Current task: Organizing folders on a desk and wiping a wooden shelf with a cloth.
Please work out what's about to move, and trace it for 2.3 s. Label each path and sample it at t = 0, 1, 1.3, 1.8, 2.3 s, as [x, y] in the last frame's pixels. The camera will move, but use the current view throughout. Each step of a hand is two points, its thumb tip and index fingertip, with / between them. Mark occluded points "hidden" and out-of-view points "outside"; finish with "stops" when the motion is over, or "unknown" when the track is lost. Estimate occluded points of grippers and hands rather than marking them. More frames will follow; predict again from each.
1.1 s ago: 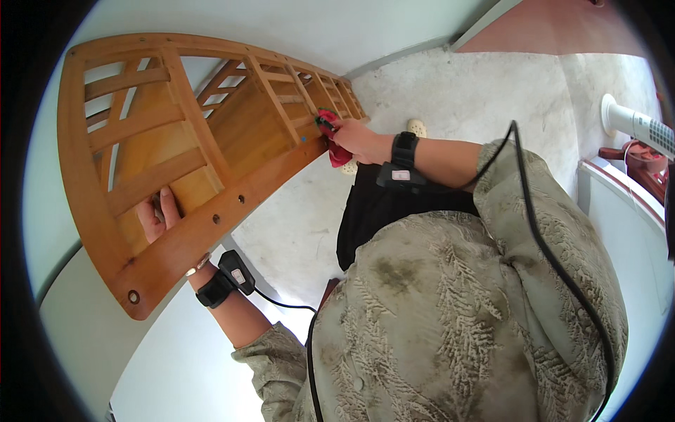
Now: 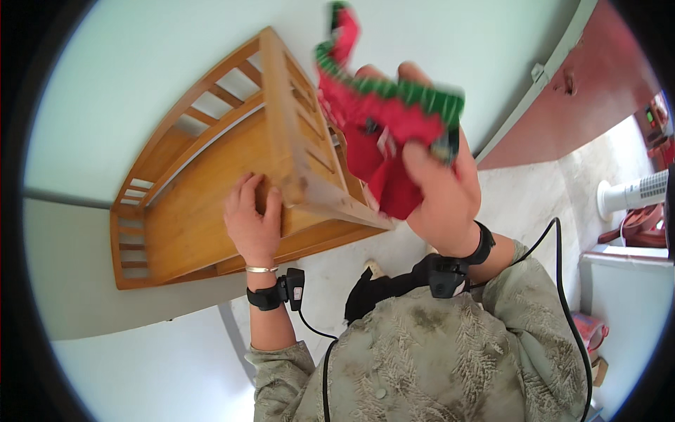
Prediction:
red cloth with green trim: [386, 129] [262, 194] [276, 203] [301, 123] [215, 162]
left hand: [274, 193]/[258, 177] [223, 226]/[201, 198] [301, 231]/[280, 172] [324, 145]/[329, 108] [231, 164]/[223, 140]
right hand: [399, 150]/[373, 90] [281, 209]/[258, 188] [318, 154]/[313, 129] [318, 165]/[313, 134] [323, 176]/[319, 155]

